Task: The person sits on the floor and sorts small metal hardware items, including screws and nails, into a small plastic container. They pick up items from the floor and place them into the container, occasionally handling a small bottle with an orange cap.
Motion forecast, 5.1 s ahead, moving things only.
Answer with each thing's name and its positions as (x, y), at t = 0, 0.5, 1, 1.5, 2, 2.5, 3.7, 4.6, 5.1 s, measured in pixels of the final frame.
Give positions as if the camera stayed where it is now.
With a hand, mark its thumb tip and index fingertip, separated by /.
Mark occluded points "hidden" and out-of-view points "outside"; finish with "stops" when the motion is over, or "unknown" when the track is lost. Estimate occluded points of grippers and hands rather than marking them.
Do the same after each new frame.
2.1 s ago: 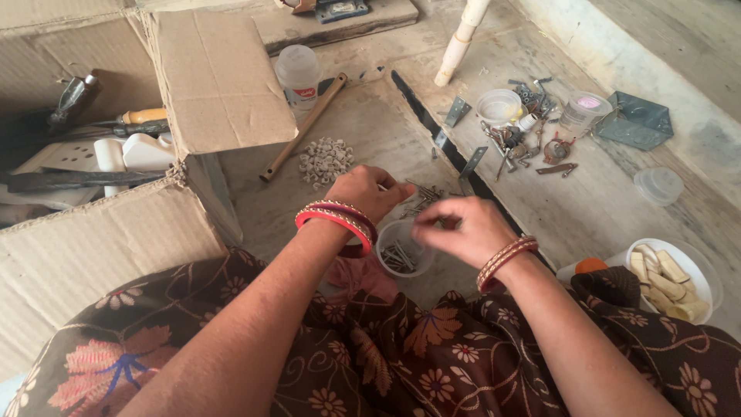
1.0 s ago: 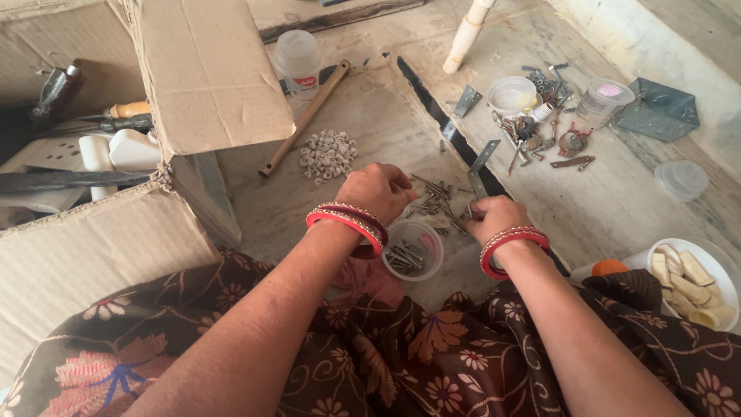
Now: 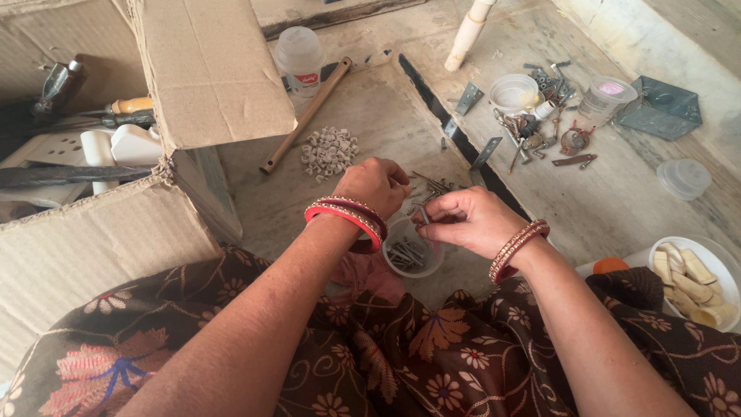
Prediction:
thin metal nail: hidden hidden hidden hidden hidden (453, 230) (454, 196) (476, 193) hidden
right hand: (425, 235)/(419, 225) (421, 236)/(411, 221) (468, 213)/(466, 200) (456, 230)/(461, 218) (454, 233)/(461, 222) (455, 233)/(467, 225) (446, 203)/(440, 193) (476, 195)/(477, 190) (446, 230)/(452, 216)

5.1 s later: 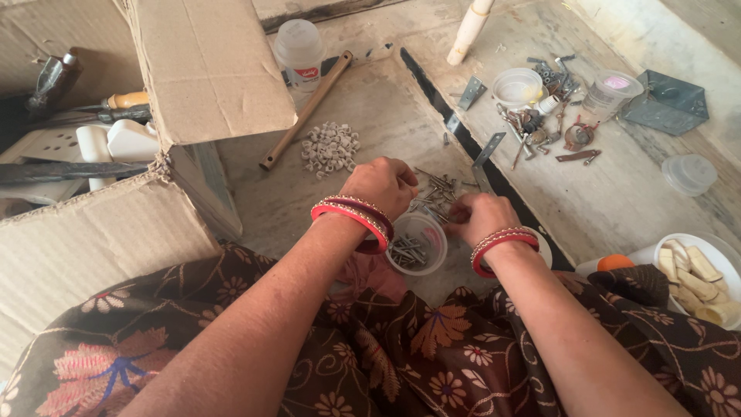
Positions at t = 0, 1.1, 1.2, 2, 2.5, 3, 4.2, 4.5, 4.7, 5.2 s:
small white plastic bottle: (588, 269) (588, 269) (588, 269) (588, 269) (588, 269) (588, 269) (588, 269) (576, 267) (568, 265) (473, 272)
orange bottle cap: (615, 263) (615, 263) (615, 263) (615, 263) (615, 263) (615, 263) (615, 263) (604, 260) (597, 257) (502, 267)
small dark nail: hidden (459, 203) (459, 188) hidden hidden hidden hidden hidden hidden hidden
left hand: (412, 190)/(411, 184) (411, 190)/(410, 183) (411, 189)/(409, 182) (412, 205)/(408, 192) (403, 207)/(402, 194) (425, 182)/(425, 169) (472, 249)/(473, 236) (487, 251)/(485, 242) (494, 258)/(493, 248) (484, 308)/(474, 253)
right hand: (447, 226)/(453, 212) (456, 208)/(456, 197) (452, 194)/(453, 183) (495, 203)/(489, 188) (465, 209)/(466, 195) (504, 191)/(504, 178) (522, 283)/(509, 279) (580, 248)/(579, 237) (577, 274)/(596, 248) (486, 288)/(500, 258)

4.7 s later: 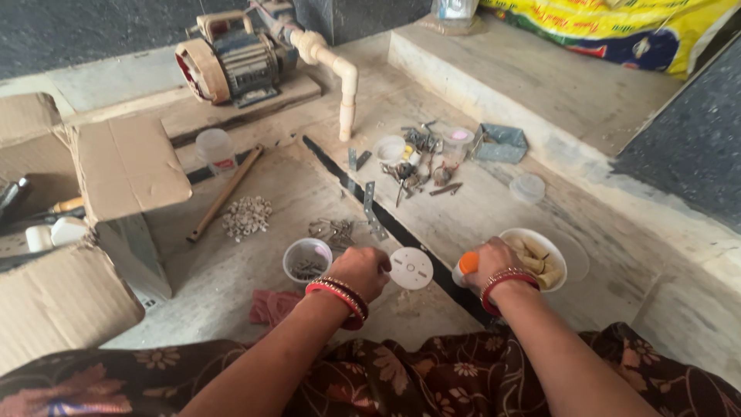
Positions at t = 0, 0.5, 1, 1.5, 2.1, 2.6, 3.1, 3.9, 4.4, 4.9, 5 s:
small white plastic bottle: (461, 276) (379, 292) (384, 297) (383, 301) (395, 295) (391, 294) (382, 285) (378, 288) stops
orange bottle cap: (470, 263) (388, 281) (390, 288) (390, 289) hidden hidden (392, 275) (390, 281) (391, 281) (397, 271) (402, 260)
left hand: (385, 276)/(386, 269) (387, 318)/(376, 277) (390, 321)/(382, 291) (388, 322)/(381, 290) (409, 315)/(389, 283) (404, 319)/(400, 296) (400, 312)/(383, 268) (394, 315)/(383, 274) (394, 322)/(379, 280) (390, 324)/(380, 283) (388, 324)/(379, 283)
right hand: (464, 280)/(475, 257) (383, 301)/(398, 278) (387, 304)/(398, 282) (387, 305)/(398, 280) (393, 265)/(419, 290) (397, 268)/(408, 272) (385, 284)/(403, 268) (380, 300)/(386, 263) (382, 299)/(394, 263) (395, 285)/(397, 259) (400, 269)/(402, 253)

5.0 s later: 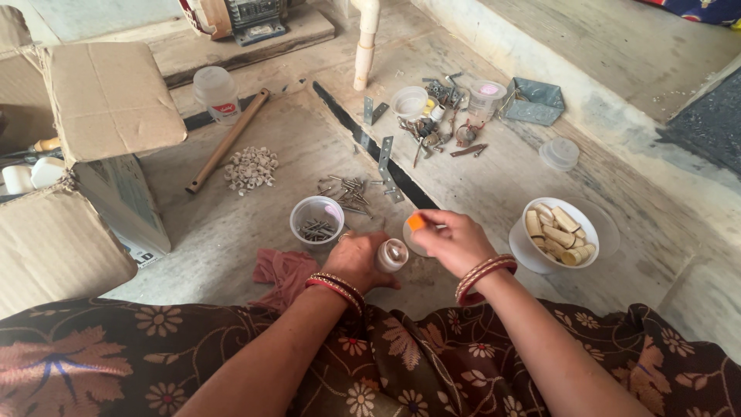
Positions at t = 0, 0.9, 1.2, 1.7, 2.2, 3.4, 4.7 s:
orange bottle cap: (417, 222) (384, 214) (366, 206) (370, 208) (374, 214) (387, 246) (390, 249)
left hand: (396, 289)/(388, 247) (393, 234)/(382, 196) (379, 219)/(362, 188) (384, 220)/(367, 190) (386, 225)/(370, 195) (397, 267)/(390, 229) (394, 274)/(380, 214)
right hand: (414, 233)/(416, 216) (410, 225)/(400, 212) (408, 238)/(397, 225) (403, 249)/(393, 240) (401, 254)/(393, 248) (406, 253)/(408, 248) (398, 272)/(382, 232)

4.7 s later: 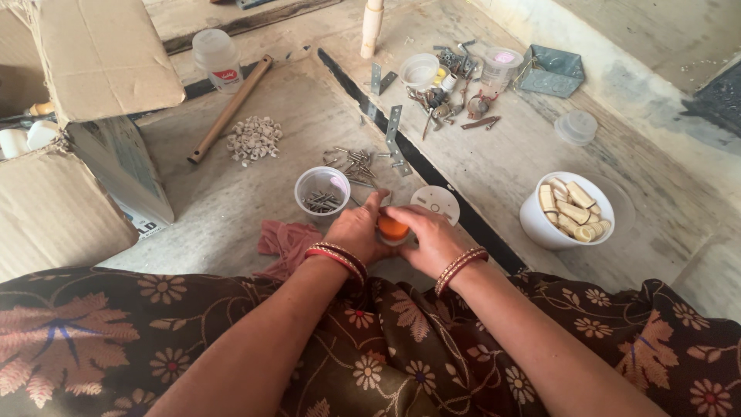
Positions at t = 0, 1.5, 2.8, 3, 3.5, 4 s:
small white plastic bottle: (391, 240) (392, 216) (394, 225) stops
orange bottle cap: (393, 226) (409, 200) (415, 218) stops
left hand: (397, 251)/(383, 190) (410, 239)/(395, 205) (404, 247)/(401, 209) stops
right hand: (400, 249)/(385, 208) (413, 206)/(415, 178) (415, 234)/(404, 203) (417, 237)/(403, 205) (406, 238)/(413, 214) (408, 243)/(401, 210)

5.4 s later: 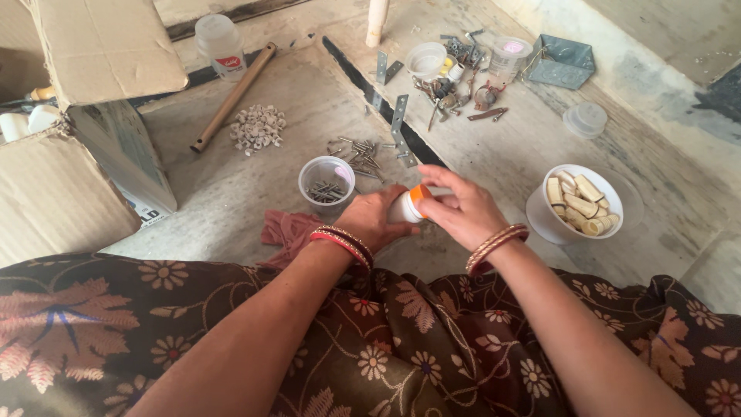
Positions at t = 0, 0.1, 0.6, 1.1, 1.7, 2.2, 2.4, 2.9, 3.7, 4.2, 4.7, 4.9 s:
small white plastic bottle: (403, 208) (401, 209) (401, 214) (403, 219) (421, 223) (420, 215) (417, 220) (415, 219) (399, 211) (404, 221) (410, 222) (411, 221)
orange bottle cap: (421, 200) (422, 201) (419, 208) (423, 215) hidden hidden hidden hidden (414, 207) (421, 225) hidden hidden
left hand: (416, 233)/(405, 193) (415, 234)/(403, 193) (411, 238)/(404, 197) (413, 243)/(414, 204) (433, 244)/(429, 219) (437, 242)/(420, 205) (428, 251)/(425, 241) (421, 252)/(415, 217) (403, 233)/(393, 208) (412, 249)/(405, 226) (418, 254)/(412, 238) (418, 255)/(406, 232)
right hand: (418, 203)/(422, 173) (424, 211)/(418, 181) (420, 225)/(411, 187) (420, 221)/(424, 201) (426, 202)/(428, 203) (438, 185)/(437, 201) (429, 195)/(421, 183) (430, 192)/(419, 198) (416, 212)/(408, 189) (409, 204)/(415, 200) (415, 196)/(416, 205) (420, 192)/(419, 209)

